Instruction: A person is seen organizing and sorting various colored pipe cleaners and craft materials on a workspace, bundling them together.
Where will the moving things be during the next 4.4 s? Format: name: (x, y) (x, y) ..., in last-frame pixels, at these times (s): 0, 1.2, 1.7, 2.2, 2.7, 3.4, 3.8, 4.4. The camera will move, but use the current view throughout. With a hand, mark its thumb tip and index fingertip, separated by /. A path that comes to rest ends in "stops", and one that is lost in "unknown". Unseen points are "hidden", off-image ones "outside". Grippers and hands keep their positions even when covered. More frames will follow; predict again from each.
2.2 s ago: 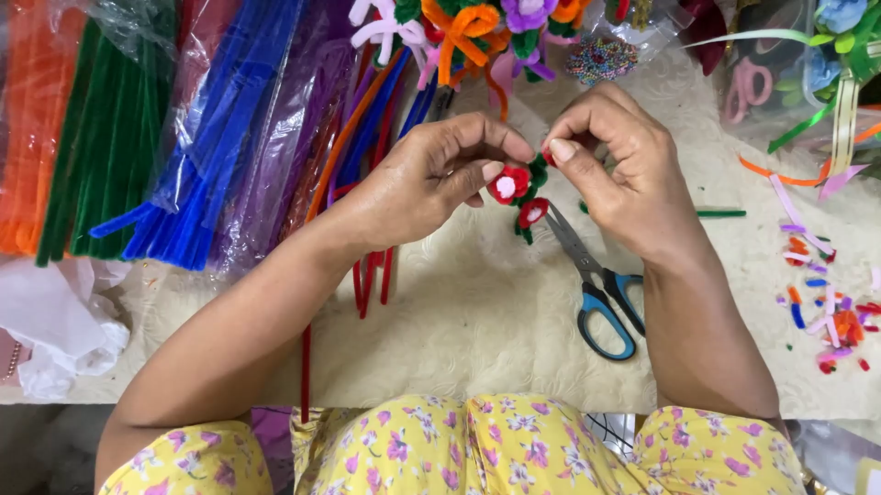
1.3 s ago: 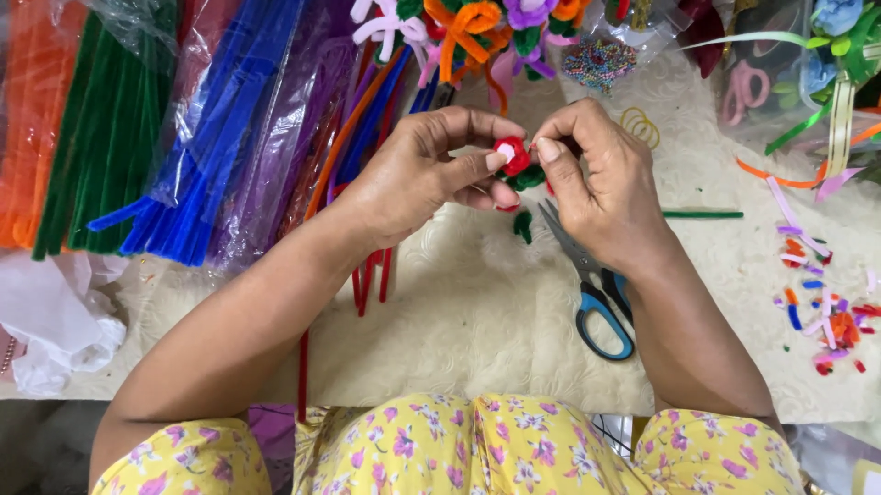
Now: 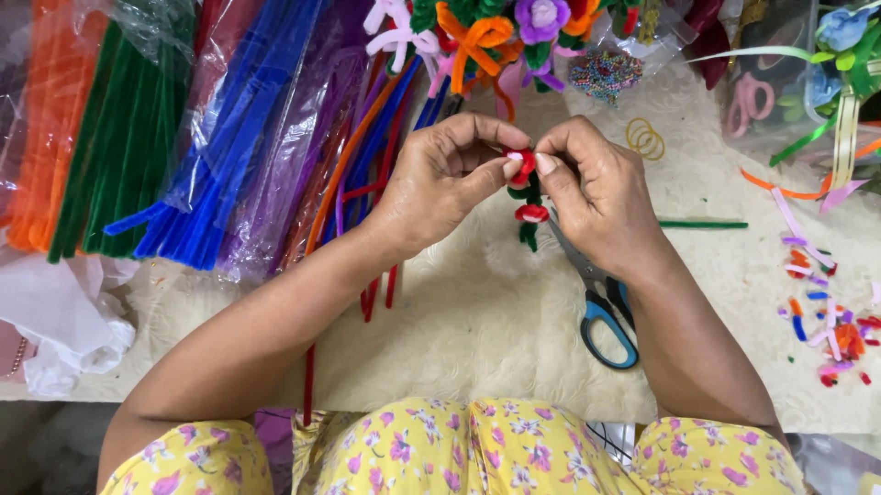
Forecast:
red and green pipe cleaner flower sprig: (526, 186) (526, 179) (524, 177) (529, 182) (522, 188) (527, 203) (526, 197) (528, 208)
left hand: (518, 163)/(530, 135) (513, 162)/(510, 135) (516, 166)/(513, 149) (522, 166)/(529, 162) (505, 177)/(503, 177) (509, 184)/(509, 182) (515, 172)/(516, 173) (511, 173)/(515, 172)
right hand: (543, 154)/(536, 162) (540, 153)/(533, 165) (542, 157)/(534, 162) (541, 159)/(540, 165) (529, 169)/(533, 175) (534, 166)/(534, 176) (537, 164)/(535, 159) (538, 172)/(534, 162)

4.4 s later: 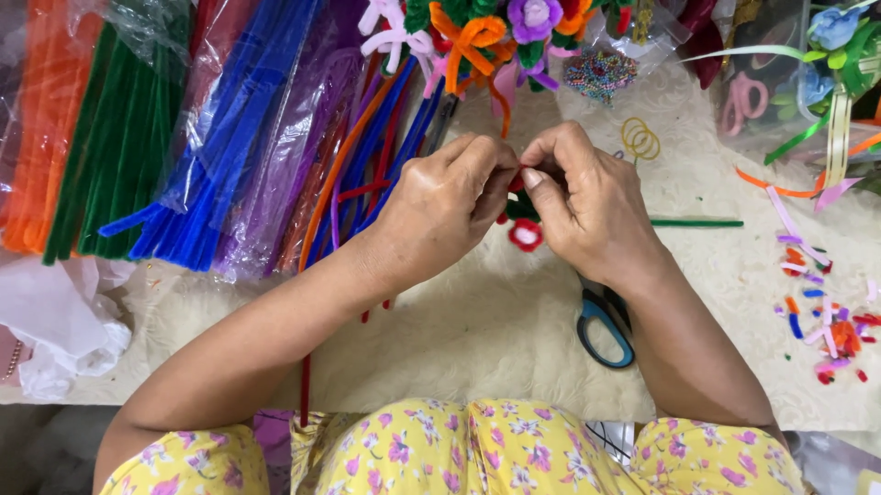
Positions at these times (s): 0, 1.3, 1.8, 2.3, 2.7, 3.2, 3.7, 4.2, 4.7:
red and green pipe cleaner flower sprig: (520, 206) (517, 196) (519, 206) (514, 231) (507, 243) (519, 218) (511, 224) (509, 219) (497, 226)
short red ball chain: hidden hidden hidden (531, 192) (533, 191) (513, 170) (517, 171) (517, 182) (515, 189)
left hand: (504, 172)/(508, 171) (512, 153)/(507, 165) (512, 158)/(509, 166) (518, 200)/(528, 190) (526, 197)/(530, 198) (519, 163)/(520, 172) (509, 177)/(516, 179) (515, 165)/(508, 166) (517, 171)/(519, 180)
right hand: (531, 170)/(527, 160) (529, 170)/(535, 159) (534, 174)/(536, 167) (543, 187)/(541, 170) (545, 163)/(546, 144) (542, 165)/(532, 154) (531, 169)/(530, 167) (545, 161)/(548, 168) (534, 161)/(529, 169)

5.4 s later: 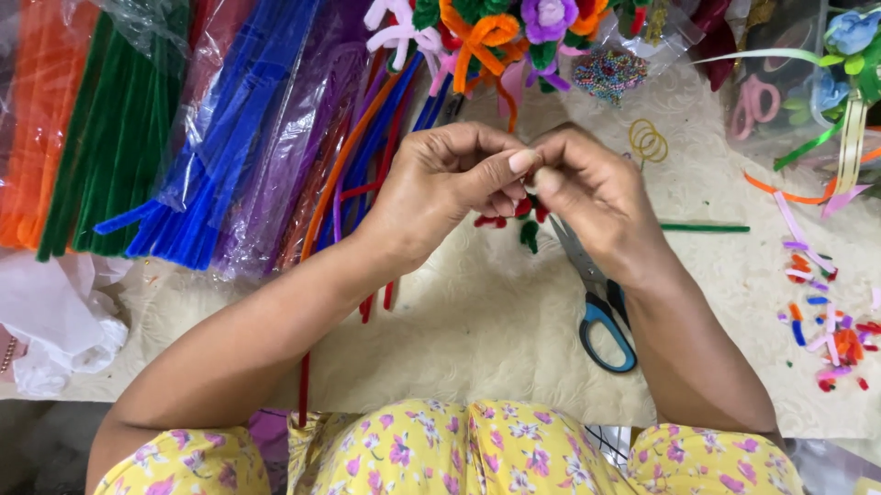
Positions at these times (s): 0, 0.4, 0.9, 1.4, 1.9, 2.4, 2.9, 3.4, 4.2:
red and green pipe cleaner flower sprig: (512, 213) (518, 215) (525, 228) (538, 210) (530, 214) (507, 202) (506, 196) (511, 203) (506, 211)
short red ball chain: (529, 182) (536, 180) (545, 178) (554, 177) (559, 160) (536, 168) (538, 166) (540, 165) (533, 176)
left hand: (526, 161)/(530, 165) (525, 161)/(523, 158) (529, 164)/(523, 161) (499, 148)/(524, 120) (541, 200)/(556, 144) (522, 161)/(517, 129) (522, 160)/(520, 104) (519, 162)/(517, 130) (525, 172)/(505, 152)
right hand: (539, 174)/(518, 170) (536, 170)/(533, 175) (536, 169)/(525, 170) (568, 152)/(565, 157) (572, 149)/(569, 154) (550, 160)/(547, 166) (550, 165)/(545, 171) (552, 161)/(548, 170) (547, 173)/(546, 186)

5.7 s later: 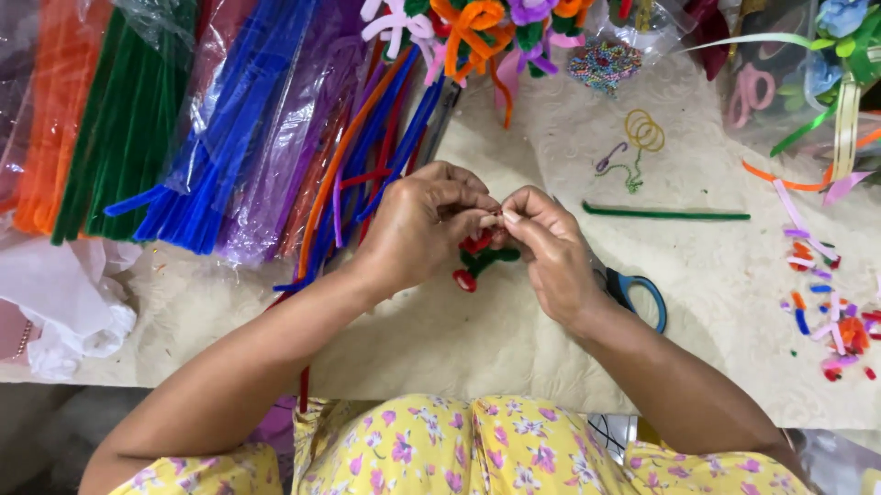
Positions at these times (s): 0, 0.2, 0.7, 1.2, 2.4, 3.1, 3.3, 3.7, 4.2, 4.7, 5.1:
left hand: (489, 218)/(491, 205) (482, 211)/(491, 194) (475, 204)/(478, 192) (480, 204)/(485, 201) (479, 206)/(480, 202) (475, 204)/(478, 204) (483, 206)/(487, 204) (483, 208)/(486, 203) (485, 213)/(488, 207) (477, 211)/(480, 215) (482, 214)/(480, 213)

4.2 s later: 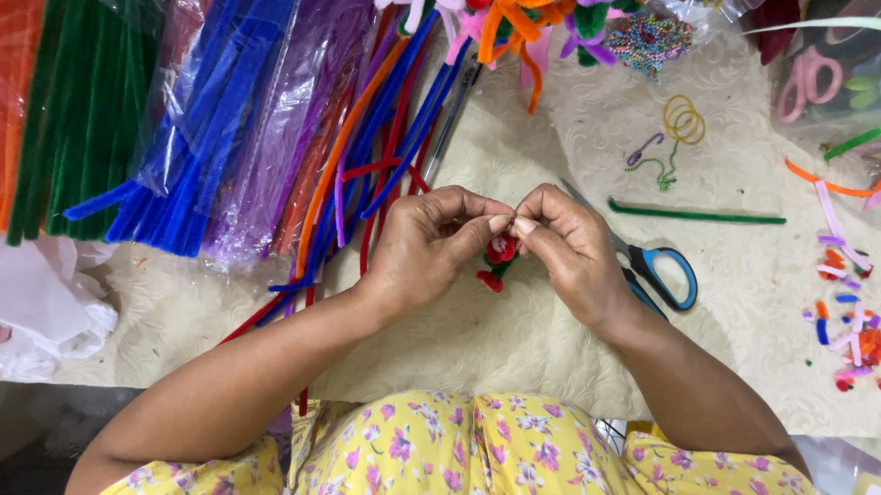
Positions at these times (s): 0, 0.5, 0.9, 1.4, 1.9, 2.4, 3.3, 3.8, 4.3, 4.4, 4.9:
red and green pipe cleaner flower sprig: (498, 261) (505, 266) (503, 268) (502, 262) (507, 239) (504, 243) (511, 235) stops
left hand: (511, 222)/(514, 214) (505, 223)/(507, 227) (509, 227)/(509, 226) (510, 224)/(508, 226) (503, 217)/(506, 215) (506, 229)/(511, 220) (505, 227)/(509, 231) (504, 226)/(501, 237) (504, 229)/(504, 236) (507, 230)/(503, 238) (511, 233)/(511, 236)
right hand: (521, 220)/(515, 233) (526, 220)/(522, 231) (529, 217)/(525, 232) (531, 221)/(522, 225) (542, 212)/(536, 221) (530, 222)/(523, 236) stops

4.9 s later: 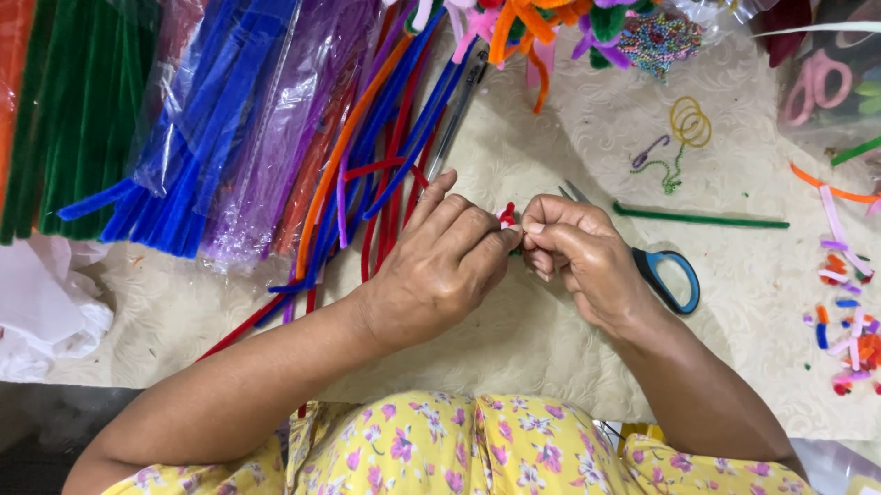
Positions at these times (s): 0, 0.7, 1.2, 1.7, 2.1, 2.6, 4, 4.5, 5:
red and green pipe cleaner flower sprig: (511, 231) (507, 234) (507, 233) (517, 256) (544, 222) (553, 227) (543, 225) stops
short red ball chain: (523, 231) (518, 233) (517, 232) (547, 226) (569, 196) (598, 186) (584, 181) (575, 184) (566, 182)
left hand: (511, 234)/(511, 238) (501, 234)/(502, 233) (498, 232)/(498, 237) (526, 225)/(545, 215) (545, 191)/(556, 192) (582, 189)/(580, 187) (561, 180)/(560, 186) (548, 183)/(554, 190) (541, 188)/(535, 193)
right hand: (528, 224)/(522, 241) (522, 228)/(517, 243) (523, 227)/(516, 240) (565, 211)/(554, 225) (592, 191)/(587, 210) (625, 183)/(619, 190) (603, 187)/(605, 189) (594, 191)/(599, 195) (578, 199)/(590, 197)

